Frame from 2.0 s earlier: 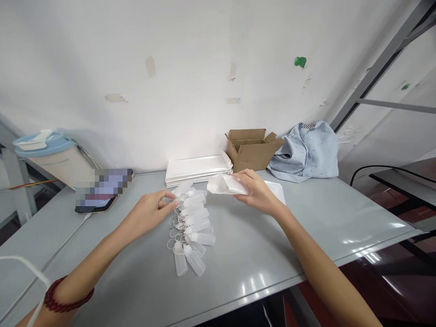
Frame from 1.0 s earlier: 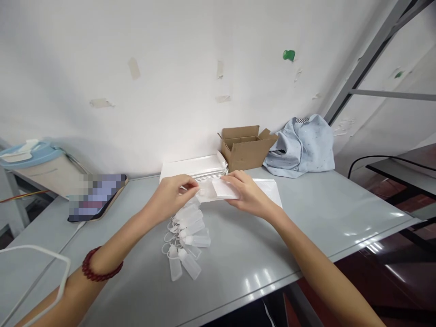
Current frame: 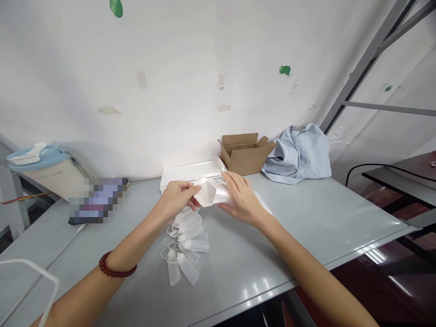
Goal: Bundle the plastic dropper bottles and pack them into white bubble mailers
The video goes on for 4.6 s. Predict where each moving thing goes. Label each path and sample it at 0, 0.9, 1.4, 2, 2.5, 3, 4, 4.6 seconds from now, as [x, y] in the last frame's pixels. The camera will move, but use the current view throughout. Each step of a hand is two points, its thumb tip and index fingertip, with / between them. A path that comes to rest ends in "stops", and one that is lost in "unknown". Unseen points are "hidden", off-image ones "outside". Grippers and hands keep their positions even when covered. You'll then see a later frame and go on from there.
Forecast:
white bubble mailer: [233, 194] [237, 194] [243, 200] [257, 188] [253, 193] [253, 190] [249, 187] [249, 187]
left hand: [205, 186]/[201, 197] [209, 207]/[219, 194] [206, 205]/[210, 209] [231, 199]/[229, 210] [235, 204]/[240, 202] [226, 197]/[228, 186] [201, 179]/[200, 172] [200, 179]/[198, 173]
right hand: [220, 201]/[218, 174] [224, 200]/[210, 196] [218, 203]/[209, 203] [231, 185]/[225, 180] [241, 193]/[231, 187] [245, 204]/[229, 197] [233, 193]/[226, 189] [230, 192]/[226, 190]

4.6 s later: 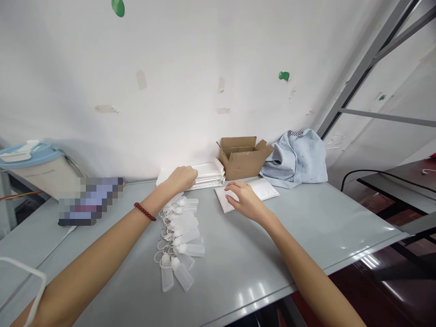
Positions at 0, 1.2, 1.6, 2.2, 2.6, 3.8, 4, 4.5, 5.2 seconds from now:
white bubble mailer: [191, 172] [216, 193] [204, 206] [203, 218] [207, 213] [233, 201] [235, 200] [235, 200] [225, 204]
plastic dropper bottle: hidden hidden hidden hidden hidden [184, 203] [184, 203] [188, 202] [195, 199]
right hand: [228, 195]/[224, 192] [232, 208]/[210, 182] [215, 221]/[202, 189] [210, 236]/[194, 202] [214, 223]/[201, 198] [225, 204]/[215, 188] [226, 204]/[217, 188] [226, 204]/[216, 189] [220, 210]/[210, 192]

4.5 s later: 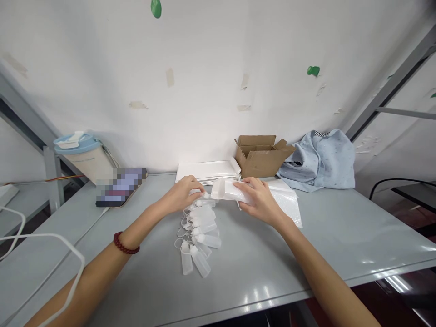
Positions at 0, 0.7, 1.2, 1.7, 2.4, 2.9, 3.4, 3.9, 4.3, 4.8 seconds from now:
white bubble mailer: [257, 196] [249, 199] [246, 198] [250, 195] [250, 195] [252, 195] [243, 202] [245, 196] [246, 194] [243, 196]
plastic dropper bottle: hidden hidden [204, 203] [204, 203] [205, 202] [199, 189] [209, 197] hidden hidden hidden
left hand: [203, 192]/[205, 195] [206, 194]/[210, 195] [199, 189]/[201, 190] [189, 203]/[193, 204] [191, 202]/[194, 206] [185, 183]/[186, 186] [202, 198]/[205, 199] [190, 195]/[192, 200] [197, 217]/[201, 209] [187, 214]/[190, 210]
right hand: [243, 201]/[233, 185] [237, 206]/[227, 188] [237, 204]/[227, 186] [239, 200]/[233, 183] [239, 200]/[231, 184] [240, 201]/[232, 184] [234, 208]/[224, 190] [237, 201]/[230, 184] [239, 199]/[232, 183] [237, 204]/[229, 186]

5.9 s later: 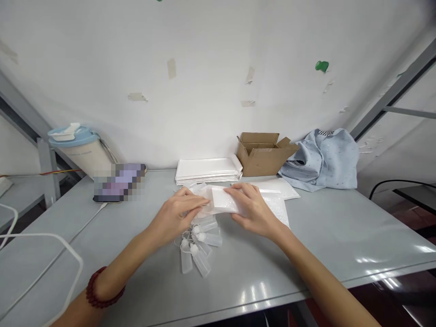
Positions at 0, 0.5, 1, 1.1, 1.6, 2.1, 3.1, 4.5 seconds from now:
white bubble mailer: [244, 201] [240, 202] [233, 204] [233, 206] [229, 206] [227, 211] [234, 211] [227, 204]
left hand: [201, 206]/[212, 203] [203, 204]/[201, 208] [211, 208]/[205, 217] [212, 210]/[206, 218] [212, 206]/[205, 213] [208, 212]/[205, 215] [204, 197]/[208, 209] [194, 193]/[179, 210]
right hand: [235, 211]/[225, 191] [238, 210]/[227, 186] [233, 214]/[223, 189] [231, 215]/[221, 190] [230, 216]/[222, 188] [230, 214]/[220, 193] [229, 212]/[211, 197] [232, 207]/[221, 204]

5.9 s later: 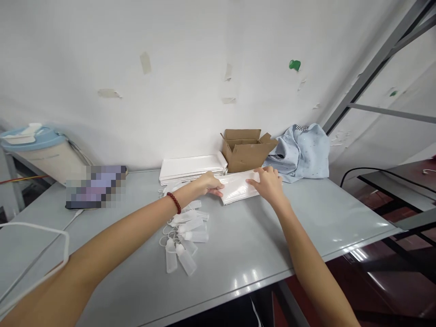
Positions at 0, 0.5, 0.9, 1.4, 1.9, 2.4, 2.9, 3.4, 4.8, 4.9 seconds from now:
white bubble mailer: [193, 165] [193, 165] [191, 162] [187, 157] [192, 191] [210, 200] [211, 197] [221, 192] [225, 197] [225, 197]
right hand: [247, 176]/[255, 171] [255, 175]/[263, 170] [255, 172]/[268, 167] [221, 185]/[224, 174] [209, 195]/[194, 185] [207, 214]/[194, 185] [210, 206]/[198, 187] [214, 195]/[209, 183] [210, 200]/[210, 185] [210, 201]/[209, 185]

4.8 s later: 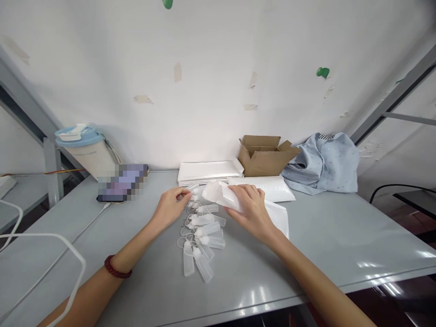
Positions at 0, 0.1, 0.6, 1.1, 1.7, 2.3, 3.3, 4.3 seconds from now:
white bubble mailer: [247, 203] [247, 204] [246, 212] [248, 201] [249, 201] [244, 206] [236, 213] [229, 208]
plastic dropper bottle: [199, 191] [198, 187] [210, 203] hidden hidden hidden hidden hidden
left hand: [192, 193]/[192, 196] [188, 188]/[188, 192] [198, 201]/[203, 204] [188, 191]/[189, 192] [189, 199]/[190, 201] [188, 192]/[188, 197] [208, 205]/[204, 190] [199, 191]/[205, 199]
right hand: [228, 205]/[228, 190] [228, 206]/[228, 190] [225, 214]/[222, 197] [231, 204]/[230, 190] [232, 202]/[232, 188] [227, 209]/[226, 193] [224, 218]/[220, 198] [231, 211]/[215, 196]

